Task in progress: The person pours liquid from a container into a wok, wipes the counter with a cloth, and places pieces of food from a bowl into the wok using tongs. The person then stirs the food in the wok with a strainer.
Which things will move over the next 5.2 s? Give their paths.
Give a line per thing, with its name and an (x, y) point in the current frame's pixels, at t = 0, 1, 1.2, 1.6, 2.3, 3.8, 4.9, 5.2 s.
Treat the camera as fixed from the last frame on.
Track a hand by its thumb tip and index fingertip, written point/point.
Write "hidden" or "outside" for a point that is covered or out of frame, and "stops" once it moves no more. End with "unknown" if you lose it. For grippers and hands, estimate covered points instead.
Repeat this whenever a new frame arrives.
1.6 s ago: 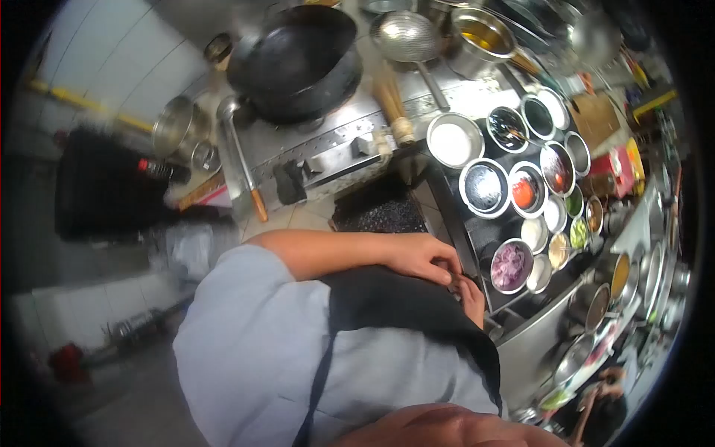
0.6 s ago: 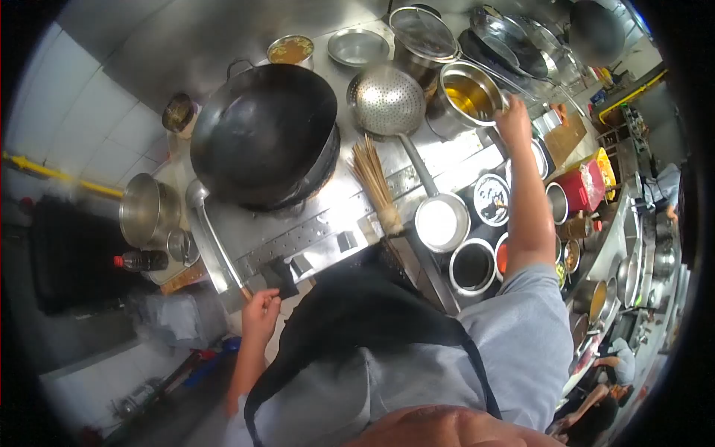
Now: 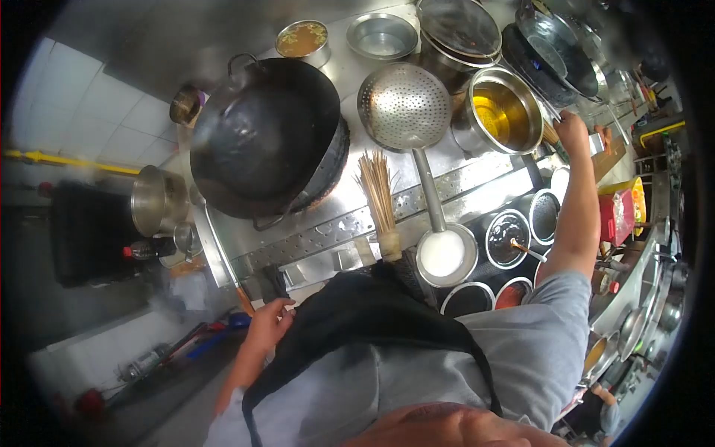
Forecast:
wire mesh strainer: (459, 27) (261, 138) (262, 136) (262, 136) (262, 136) (262, 136) (278, 126) (273, 129)
dark gray cloth: (273, 286) (272, 282) (277, 279) (185, 278) (323, 211) (493, 51) outside (360, 0)
steel pot of dark oil: (454, 50) (454, 50) (454, 50) (454, 50) (454, 50) (444, 38) (312, 62) (292, 68)
left hand: (293, 312)/(292, 301) (264, 288)/(255, 282) (268, 283)/(259, 275) (170, 291)/(171, 269) (298, 201)/(309, 178) (269, 254)/(272, 238) (239, 265)/(245, 267) (234, 271)/(241, 272)
right hand: (556, 119)/(560, 113) (262, 268)/(269, 254) (286, 282)/(291, 268) (248, 300)/(246, 257) (346, 217)/(335, 187) (482, 38)/(487, 40) outside outside

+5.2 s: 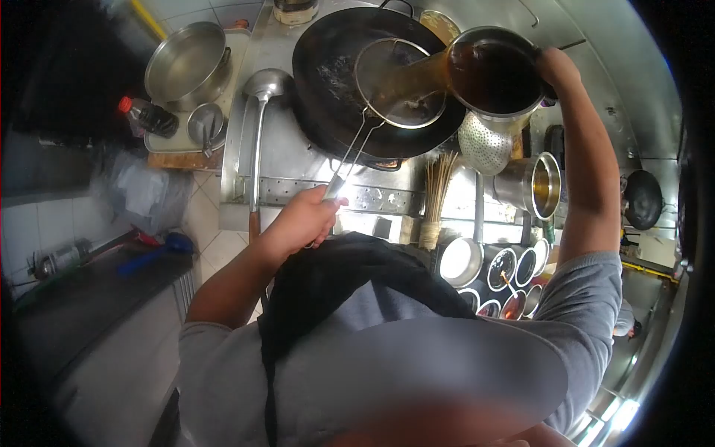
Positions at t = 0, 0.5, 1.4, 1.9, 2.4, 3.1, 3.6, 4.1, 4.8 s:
wire mesh strainer: (400, 84) (398, 88) (410, 90) (407, 84) (407, 81) (444, 59) (541, 101) (562, 135) (552, 133)
dark gray cloth: (544, 74) (539, 43) hidden hidden (534, 32) (560, 137) (567, 142) (548, 224) (291, 224)
steel pot of dark oil: (496, 76) (503, 64) (518, 50) (513, 43) (497, 51) (540, 111) (539, 126) (533, 128) (533, 128)
left hand: (343, 199)/(344, 204) (335, 208)/(342, 207) (344, 221)/(354, 213) (345, 221)/(357, 213) (347, 223)/(357, 212) (387, 210)/(383, 203) (490, 180)/(486, 177) (539, 177)/(529, 177) (300, 237)/(302, 217)
right hand: (539, 58)/(543, 59) (542, 36)/(544, 40) (560, 30)/(562, 28) (552, 4)/(550, 2) (542, 42)/(547, 42) (566, 128)/(566, 131) (569, 142)/(566, 152) (567, 225)/(561, 219) (395, 238)/(385, 239)

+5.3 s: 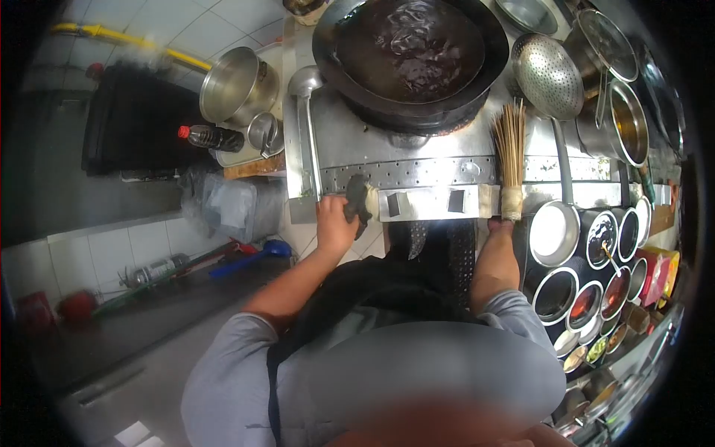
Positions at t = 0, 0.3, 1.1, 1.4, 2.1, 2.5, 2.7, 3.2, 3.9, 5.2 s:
left hand: (354, 216)/(345, 197) (365, 236)/(371, 211) unknown
right hand: (509, 204)/(503, 198) (510, 203)/(505, 198) (491, 206)/(497, 205) (460, 235)/(461, 232) (448, 242)/(448, 238) (461, 261)/(465, 258) (468, 295)/(472, 293) (467, 312)/(466, 310) (450, 363)/(454, 356) (440, 357)/(439, 354)

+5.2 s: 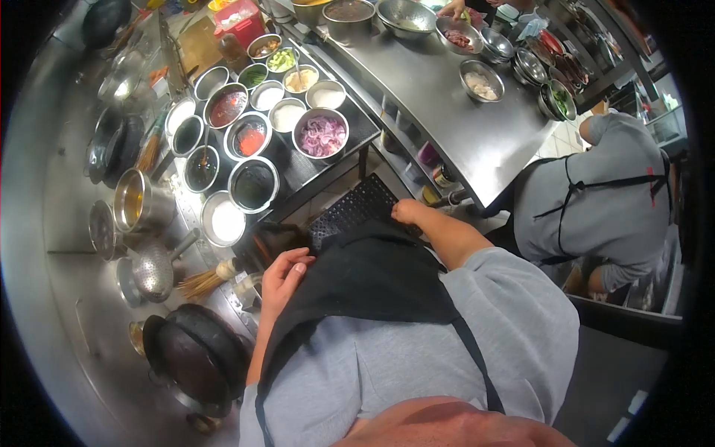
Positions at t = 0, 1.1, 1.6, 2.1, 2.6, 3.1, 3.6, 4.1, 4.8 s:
left hand: (302, 261)/(305, 248) (355, 180)/(356, 170) (357, 171)/(357, 167) (360, 165)/(361, 166) (334, 198)/(334, 197) (285, 278)/(281, 275) (205, 359)/(206, 363) (222, 322)/(211, 322) (303, 186)/(303, 183)
right hand: (392, 213)/(394, 212) (390, 157)/(388, 159) (403, 126)/(397, 135) (396, 120)/(390, 128) (376, 188)/(375, 189) (371, 190)/(373, 188) (370, 192)/(372, 190) (366, 190)/(370, 187) (489, 92)/(483, 97)

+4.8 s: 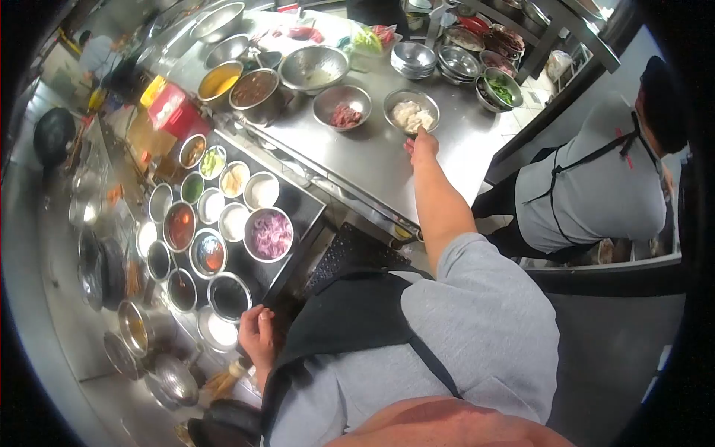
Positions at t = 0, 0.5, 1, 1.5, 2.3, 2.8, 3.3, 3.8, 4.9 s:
steel bowl of pale battered food: (411, 113) (336, 137) (273, 380) outside outside outside outside outside outside
left hand: (263, 310)/(262, 306) (278, 272)/(280, 267) (291, 404)/(289, 402) (421, 446)/(420, 444) outside/(412, 445) outside outside outside outside
right hand: (420, 122)/(416, 128) (373, 130)/(374, 134) (260, 362)/(263, 361) outside outside outside outside outside outside

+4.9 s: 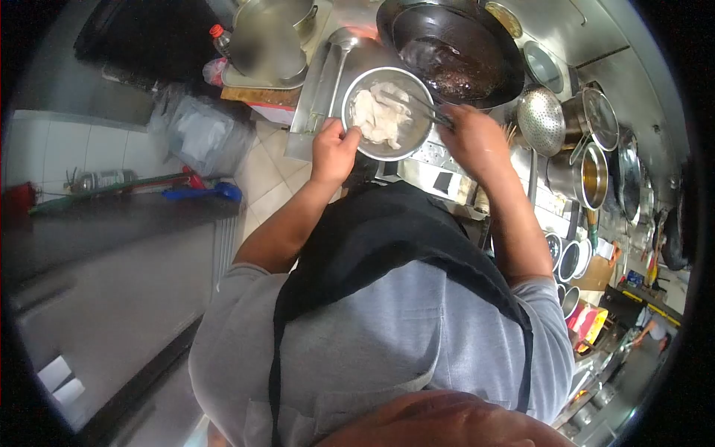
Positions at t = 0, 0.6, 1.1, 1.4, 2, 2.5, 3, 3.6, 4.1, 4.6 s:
steel bowl of pale battered food: (388, 114) (395, 114) (382, 106) (382, 107) (375, 108) (371, 98) (360, 95) (357, 97) (373, 91) (366, 91)
metal tongs: (425, 108) (420, 100) (498, 85) (500, 63) (421, 88) (407, 81) (436, 31) (408, 65) (421, 61) (477, 54)
battered food piece: hidden (392, 94) (478, 79) (484, 71) (484, 71) hidden hidden hidden hidden hidden
battered food piece: hidden hidden hidden hidden hidden (373, 75) (401, 23) hidden hidden hidden
battered food piece: hidden hidden hidden hidden hidden hidden hidden hidden (389, 59) (453, 53)
left hand: (356, 126)/(352, 126) (362, 121)/(356, 126) (355, 116)/(357, 119) (353, 120)/(352, 126) (348, 121)/(343, 127) (344, 112)/(340, 118) (337, 111)/(339, 109) (330, 115)/(332, 121) (346, 104)/(346, 109) (343, 105)/(344, 105)
right hand: (445, 124)/(446, 109) (455, 124)/(452, 111) (518, 103)/(519, 97) (514, 86)/(522, 81) (458, 107)/(456, 97) (444, 99)/(442, 88) (471, 50)/(472, 46) (446, 80)/(450, 69) (462, 86)/(462, 77) (487, 57)/(495, 60)

